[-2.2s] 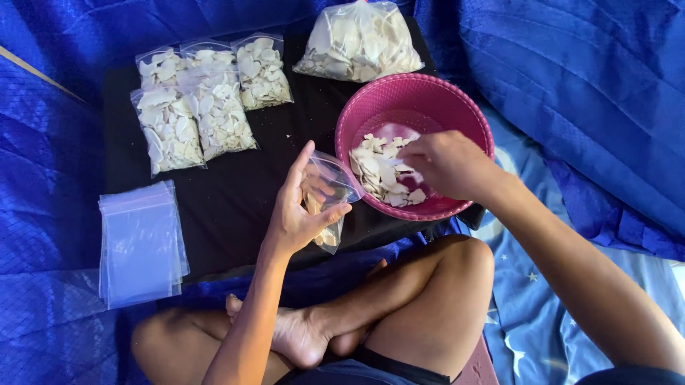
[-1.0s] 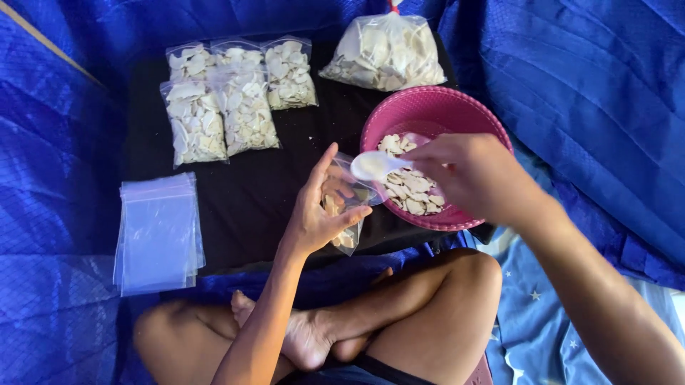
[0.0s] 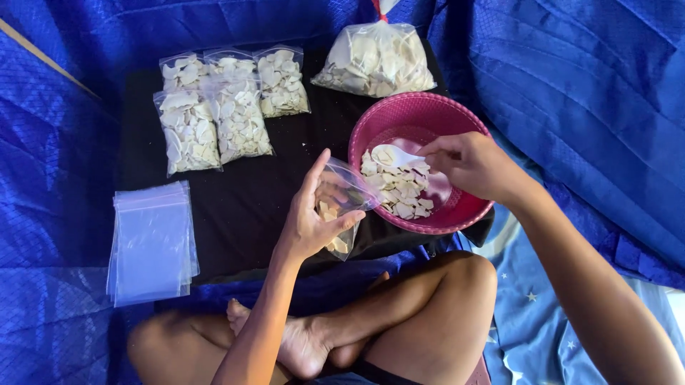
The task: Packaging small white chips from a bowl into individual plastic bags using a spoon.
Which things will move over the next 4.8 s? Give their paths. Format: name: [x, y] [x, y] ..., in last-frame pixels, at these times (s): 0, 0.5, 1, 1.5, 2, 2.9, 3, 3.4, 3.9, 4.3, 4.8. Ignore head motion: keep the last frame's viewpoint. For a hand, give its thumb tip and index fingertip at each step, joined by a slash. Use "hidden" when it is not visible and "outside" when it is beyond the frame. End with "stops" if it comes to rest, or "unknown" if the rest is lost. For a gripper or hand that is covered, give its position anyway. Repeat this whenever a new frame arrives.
white plastic spoon: [408, 159] [355, 188] [337, 160] [369, 130] [391, 158] [404, 167] [413, 163] [416, 164] [361, 147] [367, 130] [361, 103]
small clear zip bag partly filled with chips: [341, 207] [346, 211] [335, 189] [321, 165] [349, 171] [340, 173] [344, 173] [342, 174] [334, 170] [326, 155] [327, 164]
left hand: [363, 218]/[327, 153] [335, 192]/[321, 153] [314, 171]/[302, 135] [309, 180]/[312, 175] [318, 179]/[319, 165] [309, 168]/[300, 150] [312, 169]/[299, 149] [319, 169]/[302, 150] [337, 180]/[301, 145] [328, 177]/[286, 148] [312, 163]/[316, 157]
right hand: [433, 162]/[423, 158] [382, 184]/[377, 190] [344, 197]/[360, 188] [369, 156]/[369, 175] [398, 175]/[394, 186] [426, 172]/[422, 171] [437, 168]/[433, 166] [445, 163]/[435, 165] [386, 145]/[382, 147] [400, 133]/[398, 137] [343, 149]/[365, 137]

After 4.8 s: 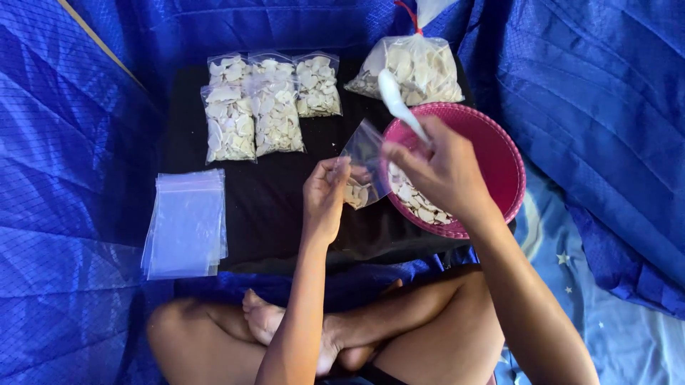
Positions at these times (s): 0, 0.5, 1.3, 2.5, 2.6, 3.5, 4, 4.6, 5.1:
white plastic spoon: [402, 109] [378, 129] [394, 152] [446, 153] [453, 149] [440, 168] [422, 138] [413, 152] [417, 140]
small clear zip bag partly filled with chips: [362, 166] [367, 174] [353, 167] [345, 163] [349, 165] [341, 158] [363, 188] [356, 182] [365, 186]
left hand: [346, 165]/[349, 159] [372, 195]/[369, 185] [374, 185]/[371, 167] [348, 179]/[343, 150] [352, 179]/[345, 147] [336, 169]/[351, 162] [351, 188]/[361, 168] [357, 182]/[358, 175] [369, 178]/[376, 180]
right hand: [382, 151]/[402, 143] [368, 158]/[374, 138] [401, 169]/[403, 171] [470, 165]/[467, 164] [478, 162]/[473, 160] [471, 174]/[460, 176] [459, 140]/[439, 142] [454, 155]/[433, 157] [458, 144]/[438, 144]

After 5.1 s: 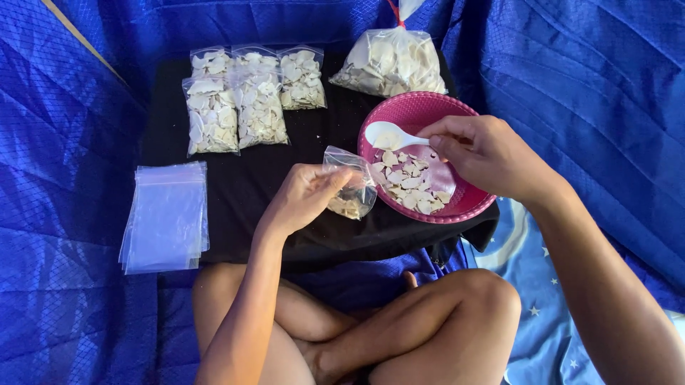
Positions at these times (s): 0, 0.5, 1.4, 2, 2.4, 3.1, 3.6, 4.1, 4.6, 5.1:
white plastic spoon: [399, 138] [399, 148] [374, 160] [414, 128] [413, 170] [449, 153] [419, 152] [380, 151] [388, 134] [418, 157]
small clear zip bag partly filled with chips: [349, 184] [352, 196] [351, 203] [350, 186] [353, 193] [350, 197] [351, 200] [350, 206] [354, 200] [355, 198]
left hand: [352, 177]/[360, 178] [359, 185]/[355, 182] [353, 177]/[355, 185] [340, 164]/[353, 164] [354, 176]/[358, 157] [348, 179]/[352, 157] [355, 177]/[360, 173] [362, 186]/[353, 184] [349, 183]/[355, 169] [359, 175]/[364, 167]
right hand: [439, 141]/[420, 142] [438, 152]/[419, 153] [410, 159]/[392, 156] [458, 129]/[444, 119] [443, 168]/[434, 169] [476, 147]/[474, 153] [452, 160]/[439, 153] [421, 152]/[402, 147] [446, 148]/[416, 125] [433, 163]/[424, 161]

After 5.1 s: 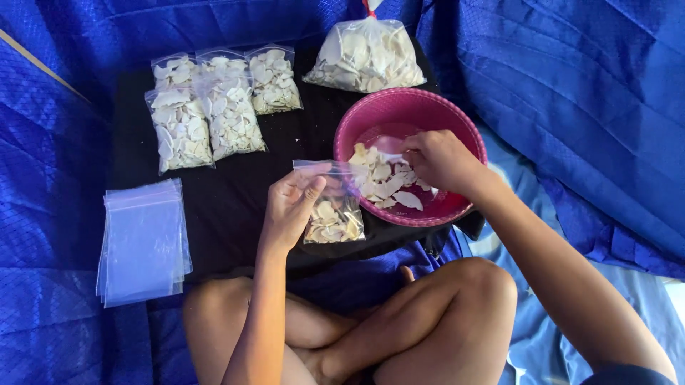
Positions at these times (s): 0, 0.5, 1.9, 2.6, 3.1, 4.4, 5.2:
white plastic spoon: [394, 153] [380, 140] [355, 162] [349, 164] [369, 167] [342, 150] [396, 168]
small clear zip bag partly filled with chips: [332, 203] [332, 210] [331, 213] [330, 210] [337, 201] [299, 176] [307, 175]
left hand: [333, 180]/[338, 170] [341, 189]/[337, 188] [330, 188]/[329, 179] [327, 184]/[322, 156] [347, 170]/[346, 142] [276, 173]/[285, 180] [289, 174]/[264, 152]
right hand: [409, 158]/[400, 157] [416, 142]/[400, 140] [388, 153]/[372, 152] [368, 160]/[358, 157] [388, 170]/[381, 166] [350, 172]/[364, 196] [417, 170]/[409, 172]

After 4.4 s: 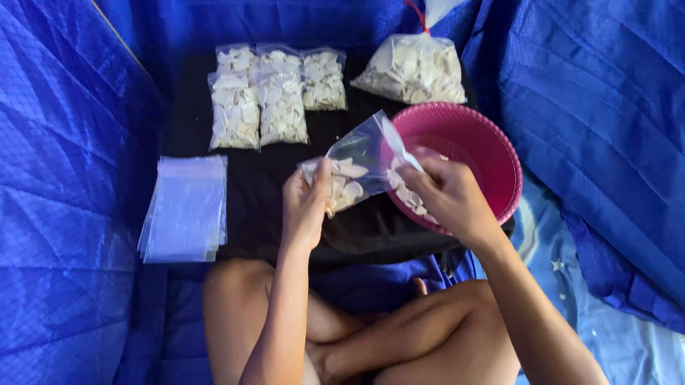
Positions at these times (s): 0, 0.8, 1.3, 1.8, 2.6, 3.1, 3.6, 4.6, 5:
white plastic spoon: [399, 148] [440, 175] [454, 173] [453, 176] [414, 166] [379, 173] [406, 129] [391, 138] [388, 154]
small clear zip bag partly filled with chips: [351, 167] [355, 169] [359, 157] [354, 154] [349, 174] [364, 181] [338, 156] [315, 168] [311, 172]
left hand: [329, 162]/[333, 170] [340, 164]/[318, 141] [375, 190]/[344, 139] [379, 187]/[358, 111] [365, 197]/[350, 135] [376, 216]/[367, 139] [337, 161]/[335, 123] [273, 158]/[276, 158] [287, 183]/[252, 150]
right hand: [403, 170]/[412, 194] [461, 180]/[452, 181] [488, 186]/[470, 182] [483, 187]/[466, 185] [442, 174]/[432, 170] [410, 169]/[401, 167] [443, 140]/[445, 147] [341, 170]/[367, 171] [343, 177]/[365, 182]

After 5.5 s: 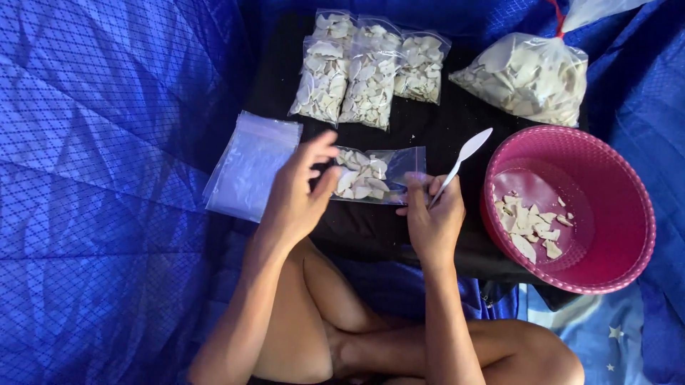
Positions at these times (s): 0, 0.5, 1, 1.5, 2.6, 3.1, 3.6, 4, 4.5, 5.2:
white plastic spoon: [459, 163] [468, 167] [484, 156] [475, 133] [458, 209] [504, 203] [550, 172] [489, 159] [486, 164] [489, 168]
small clear zip bag partly filled with chips: [377, 174] [398, 176] [408, 193] [407, 181] [397, 184] [424, 209] [415, 205] [398, 154] [409, 158] [380, 184]
left hand: [338, 170]/[332, 130] [399, 218]/[412, 135] [410, 236]/[423, 150] [422, 204]/[435, 141] [414, 183]/[389, 128] [435, 227]/[429, 147] [407, 213]/[416, 194] [405, 205]/[391, 156] [397, 199]/[380, 153] [358, 175]/[334, 133]
right hand: [413, 178]/[429, 194] [423, 182]/[435, 195] [430, 193]/[455, 197] [437, 199]/[464, 192] [455, 227]/[460, 211] [427, 220]/[468, 237] [453, 182]/[488, 205] [418, 191]/[454, 199] [411, 195]/[447, 201] [425, 192]/[452, 205]

